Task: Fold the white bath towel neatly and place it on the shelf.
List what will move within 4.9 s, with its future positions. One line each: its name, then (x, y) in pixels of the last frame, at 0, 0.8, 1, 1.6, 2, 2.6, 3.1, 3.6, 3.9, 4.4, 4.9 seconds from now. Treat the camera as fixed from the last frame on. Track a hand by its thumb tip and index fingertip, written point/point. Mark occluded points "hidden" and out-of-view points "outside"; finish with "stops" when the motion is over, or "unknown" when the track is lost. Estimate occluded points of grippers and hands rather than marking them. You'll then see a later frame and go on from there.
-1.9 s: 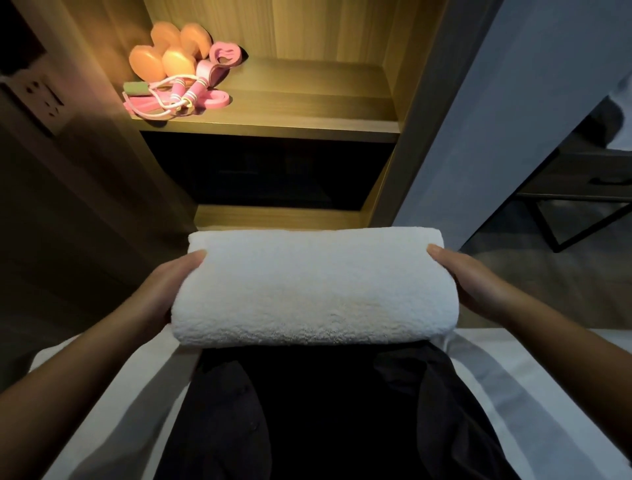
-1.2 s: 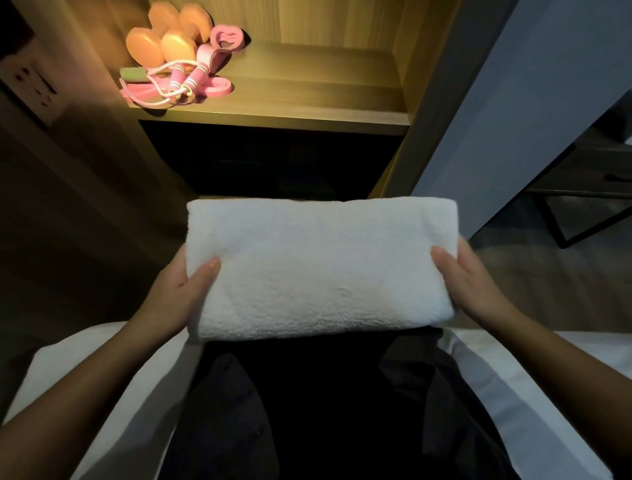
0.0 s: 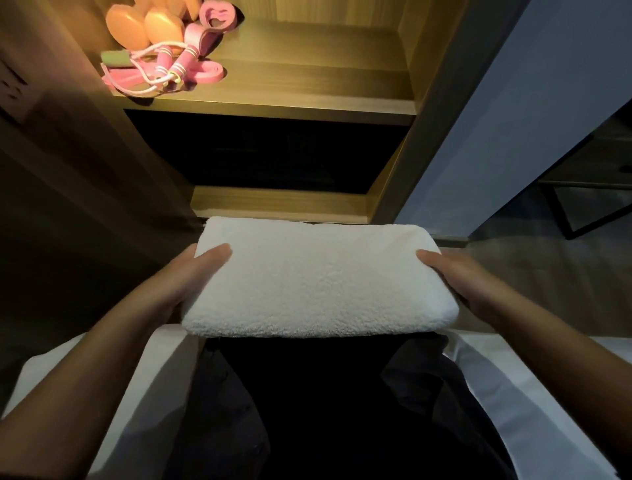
left hand: (231, 247)/(228, 248) (305, 267)/(299, 233) (299, 257)/(283, 229) (314, 242)/(308, 213) (278, 265)/(258, 237) (199, 287)/(210, 290) (220, 267)/(219, 279) (225, 258)/(214, 264) (272, 238)/(260, 219) (322, 248)/(306, 224) (326, 250)/(317, 226)
right hand: (416, 250)/(409, 261) (337, 265)/(339, 237) (348, 262)/(358, 234) (334, 237)/(339, 213) (328, 247)/(332, 226) (238, 242)/(245, 228) (252, 238)/(251, 226) (250, 242)/(248, 226) (267, 247)/(269, 225) (397, 255)/(408, 254) (411, 262)/(398, 274)

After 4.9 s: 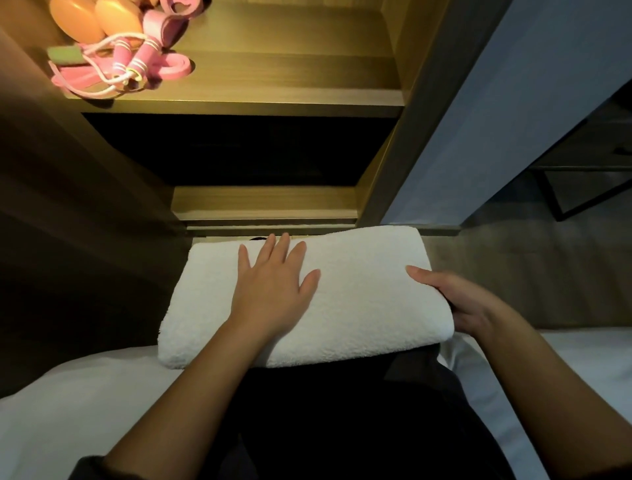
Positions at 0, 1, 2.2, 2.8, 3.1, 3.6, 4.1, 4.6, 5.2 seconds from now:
white bath towel: (308, 297) (305, 298) (306, 308) (307, 287) (307, 238) (311, 29) (314, 33) (313, 50) (313, 10)
left hand: (315, 266)/(303, 237) (319, 263)/(313, 234) (264, 357)/(268, 285) (259, 321)/(259, 273) (262, 250)/(262, 202) (255, 39)/outside (274, 87)/(269, 43) (269, 113)/(280, 50) (288, 57)/outside
right hand: (405, 273)/(392, 282) (335, 260)/(335, 229) (355, 351)/(339, 273) (356, 311)/(335, 250) (352, 246)/(336, 204) (349, 43)/outside (347, 93)/(345, 39) (361, 115)/(350, 64) (355, 55)/(340, 1)

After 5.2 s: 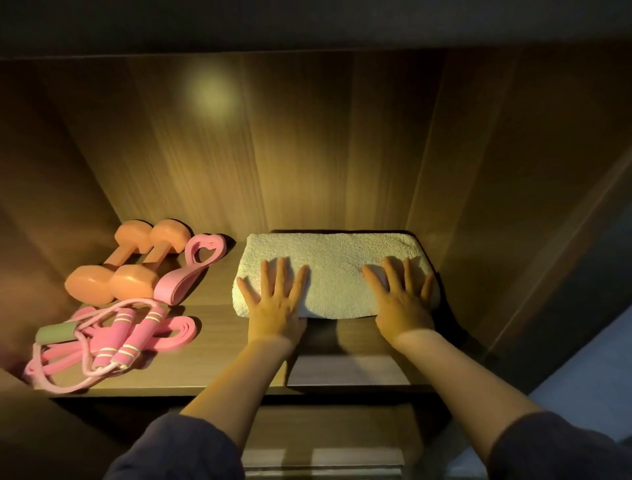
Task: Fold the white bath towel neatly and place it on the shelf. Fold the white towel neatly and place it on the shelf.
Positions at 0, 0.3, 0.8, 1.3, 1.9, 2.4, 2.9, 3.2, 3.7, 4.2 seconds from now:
white bath towel: (336, 274) (335, 274) (334, 255) (333, 254) (329, 251) (329, 251) (329, 251) (329, 251) (329, 251) hidden
left hand: (308, 311)/(303, 260) (324, 310)/(308, 266) (323, 288)/(310, 252) (322, 253)/(312, 234) (292, 311)/(276, 272) (322, 352)/(309, 307) (588, 350)/(528, 255) unknown
right hand: (386, 304)/(365, 259) (356, 307)/(366, 266) (353, 284)/(360, 250) (347, 255)/(352, 235) (373, 306)/(385, 268) (378, 346)/(373, 292) outside unknown

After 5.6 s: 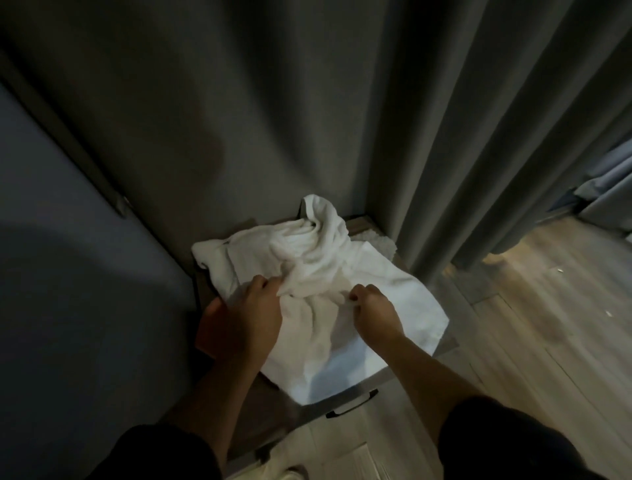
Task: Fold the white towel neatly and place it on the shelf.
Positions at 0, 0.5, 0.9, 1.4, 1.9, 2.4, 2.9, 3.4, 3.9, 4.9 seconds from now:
white towel with yellow logo: (318, 297) (343, 243) hidden hidden hidden hidden outside hidden hidden hidden
left hand: (270, 303)/(277, 289) outside unknown
right hand: (357, 300)/(351, 295) (490, 70)/(466, 72) unknown

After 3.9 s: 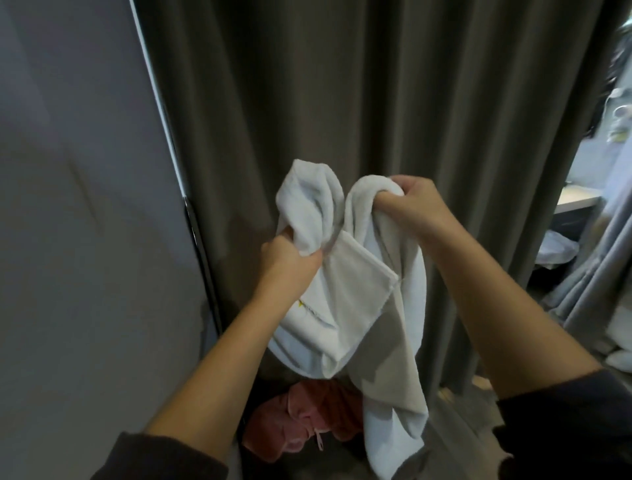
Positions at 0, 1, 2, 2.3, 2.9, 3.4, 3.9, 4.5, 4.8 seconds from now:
white towel with yellow logo: (351, 297) outside outside hidden hidden hidden hidden hidden outside
left hand: (319, 243)/(306, 235) outside outside outside outside unknown
right hand: (365, 188)/(365, 192) outside outside outside unknown

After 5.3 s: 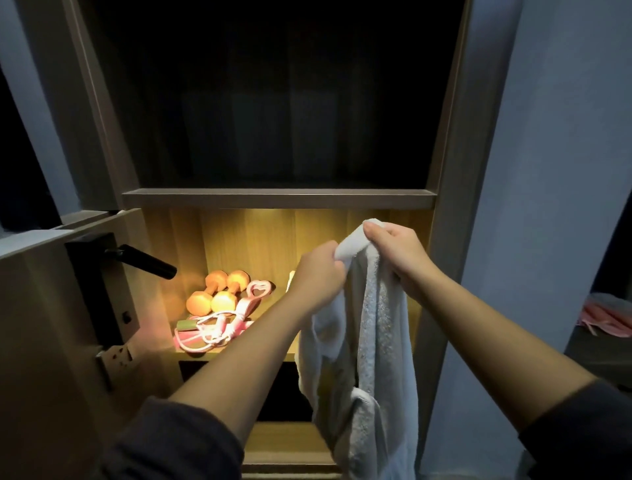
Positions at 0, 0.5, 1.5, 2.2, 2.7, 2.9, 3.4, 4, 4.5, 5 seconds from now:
white towel with yellow logo: (360, 351) (324, 363) (327, 311) (339, 292) (299, 311) (300, 322) (326, 368) (319, 353) (324, 404) (322, 387)
left hand: (333, 258)/(340, 262) (282, 193)/(290, 200) (261, 143)/(272, 152) (333, 162)/(335, 173) (252, 141)/(256, 147) (254, 155)/(254, 166) (344, 273)/(350, 262) (231, 216)/(235, 215) (345, 295)/(345, 304) (277, 259)/(279, 259)
right hand: (364, 225)/(363, 250) (388, 317)/(387, 318) (379, 229)/(363, 229) (359, 166)/(355, 199) (333, 290)/(322, 312) (344, 290)/(345, 304) (334, 237)/(334, 256) (362, 296)/(354, 321) (347, 273)/(345, 296) (341, 297)/(338, 327)

